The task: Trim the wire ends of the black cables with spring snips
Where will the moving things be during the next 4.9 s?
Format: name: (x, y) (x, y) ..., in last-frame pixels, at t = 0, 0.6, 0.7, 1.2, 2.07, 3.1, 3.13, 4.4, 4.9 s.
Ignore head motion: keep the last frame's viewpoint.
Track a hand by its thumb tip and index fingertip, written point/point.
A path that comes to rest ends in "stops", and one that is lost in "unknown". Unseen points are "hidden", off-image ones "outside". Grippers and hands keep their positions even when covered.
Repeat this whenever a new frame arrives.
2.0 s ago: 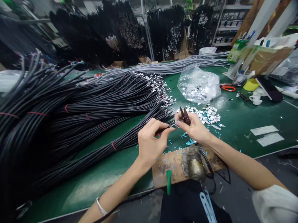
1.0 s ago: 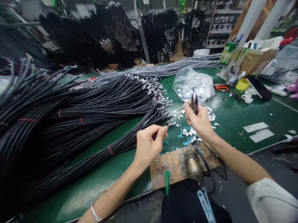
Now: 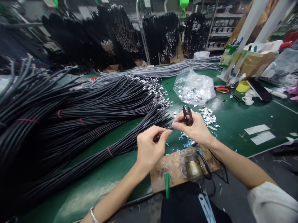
black spring snips: (188, 118) (203, 104) (197, 108) (190, 121) (187, 119) (188, 126) (188, 126) (187, 128) (188, 128)
left hand: (169, 131)/(169, 136) (170, 131)/(167, 139) (168, 130)/(167, 137) (166, 127)/(166, 137) (167, 130)/(166, 135) (163, 127)/(164, 138) (163, 127)/(164, 138) (163, 127)/(163, 139) (164, 128)/(164, 140)
right hand: (170, 126)/(174, 125) (186, 106)/(185, 111) (184, 107)/(182, 113) (173, 123)/(171, 120) (170, 130)/(174, 130) (172, 126)/(171, 126) stops

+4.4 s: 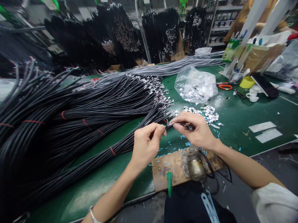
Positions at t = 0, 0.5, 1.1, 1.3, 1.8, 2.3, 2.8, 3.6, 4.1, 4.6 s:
black spring snips: (188, 126) (189, 127) (189, 127) (188, 125) (187, 125) (193, 109) (183, 116) (185, 123) (185, 129) (182, 132)
black cable: (156, 131) (156, 131) (155, 132) (155, 132) (158, 131) (163, 130) hidden hidden hidden hidden
black cable: hidden hidden hidden hidden hidden hidden (167, 129) (153, 126) stops
left hand: (164, 125)/(164, 138) (164, 126)/(165, 139) (167, 127)/(166, 136) (166, 127)/(167, 136) (167, 125)/(167, 137) (164, 130)/(163, 128) (167, 129)/(167, 128) (159, 123)/(159, 116) (159, 125)/(162, 120) (161, 119)/(162, 128)
right hand: (174, 126)/(171, 126) (175, 126)/(170, 125) (178, 126)/(171, 125) (174, 127)/(172, 128) (174, 126)/(170, 125) (184, 108)/(180, 110) (180, 117)/(176, 117) (178, 124)/(170, 113) (175, 131)/(164, 116) (171, 135)/(161, 115)

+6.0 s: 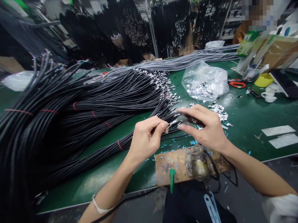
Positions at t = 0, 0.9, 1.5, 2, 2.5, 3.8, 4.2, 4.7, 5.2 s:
black spring snips: (194, 121) (190, 134) (191, 128) (181, 142) (185, 129) (192, 117) (192, 124) (192, 118) (190, 125)
black cable: (161, 128) (170, 129) (165, 135) (161, 125) (166, 129) (164, 124) (165, 127) (165, 128) (162, 126)
left hand: (167, 122)/(167, 133) (174, 132)/(172, 132) (175, 136)/(173, 140) (169, 119)/(169, 125) (177, 125)/(174, 132) (174, 123)/(173, 124) (174, 125)/(174, 129) (169, 125)/(170, 128) (165, 124)/(167, 125)
right hand: (181, 124)/(176, 113) (188, 131)/(182, 132) (180, 137)/(180, 140) (177, 136)/(173, 137) (178, 127)/(176, 127) (179, 118)/(179, 113) (179, 122)/(176, 122) (173, 126)/(177, 131) (176, 122)/(169, 120)

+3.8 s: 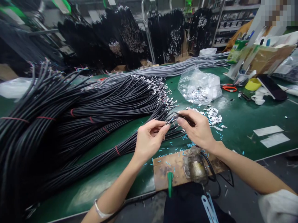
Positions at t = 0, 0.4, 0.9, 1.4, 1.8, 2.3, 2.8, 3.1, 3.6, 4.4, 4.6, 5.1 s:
black spring snips: (187, 120) (187, 126) (187, 121) (185, 128) (186, 127) (187, 129) (186, 121) (183, 120) (197, 111) (209, 100) (192, 119) (184, 130)
left hand: (170, 126)/(169, 127) (171, 128)/(171, 132) (166, 128)/(167, 131) (162, 127)/(164, 128) (164, 127)/(164, 125) (167, 124)/(167, 134) (172, 131)/(172, 134) (172, 130)/(171, 131) (171, 128)/(172, 135) (171, 129)/(170, 133) (170, 128)/(168, 131) (174, 131)/(172, 132)
right hand: (175, 121)/(175, 117) (175, 125)/(173, 125) (170, 129)/(174, 133) (173, 125)/(166, 123) (174, 124)/(167, 123) (174, 124)/(169, 123) (171, 124)/(177, 127) (172, 123)/(176, 129) (183, 111)/(184, 117) (191, 103)/(190, 114) (181, 116)/(180, 116) (182, 127)/(174, 123)

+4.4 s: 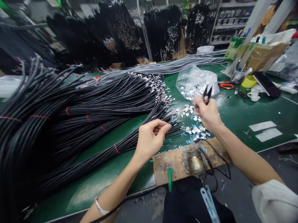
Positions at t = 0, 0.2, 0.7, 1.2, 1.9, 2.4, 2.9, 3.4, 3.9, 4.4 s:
black spring snips: (207, 97) (190, 116) (182, 126) (182, 124) (183, 117) (183, 121) (185, 123) (184, 124) (186, 124) (189, 117)
left hand: (170, 125)/(169, 130) (169, 124)/(166, 128) (172, 127)/(170, 129) (173, 126)/(168, 130) (163, 126)/(164, 131) (157, 124)/(159, 128) (159, 125)/(160, 130) (158, 124)/(161, 129) (161, 120)/(162, 134) (168, 125)/(167, 128)
right hand: (188, 100)/(188, 110) (179, 112)/(178, 112) (180, 123)/(172, 119) (179, 125)/(175, 122) (170, 120)/(175, 129) (173, 118)/(167, 114) (171, 121)/(164, 120) (171, 122)/(164, 120) (172, 122)/(167, 121) (173, 120)/(174, 121)

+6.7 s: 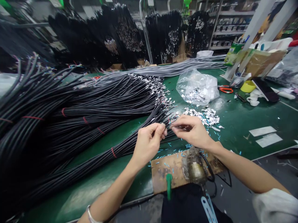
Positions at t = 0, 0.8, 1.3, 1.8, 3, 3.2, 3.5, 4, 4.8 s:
black spring snips: (185, 128) (202, 107) (190, 118) (188, 123) (185, 131) (184, 127) (187, 130) (183, 136) (185, 129)
black cable: (158, 131) (166, 134) hidden hidden hidden hidden hidden hidden hidden
black cable: hidden hidden (163, 125) (157, 125) (158, 126) (159, 126) (155, 128) (154, 127) (156, 130)
left hand: (167, 124)/(165, 138) (171, 134)/(170, 133) (164, 126)/(165, 123) (160, 124)/(162, 118) (166, 121)/(166, 130) (167, 122)/(167, 130) (166, 126)/(164, 127) (163, 125)/(162, 125) (163, 128)/(160, 131)
right hand: (173, 128)/(170, 128) (190, 104)/(184, 111) (181, 116)/(177, 116) (182, 123)/(176, 118) (176, 132)/(166, 117) (173, 129)/(168, 113) (175, 130)/(167, 118) (175, 132)/(166, 117) (172, 127)/(167, 123)

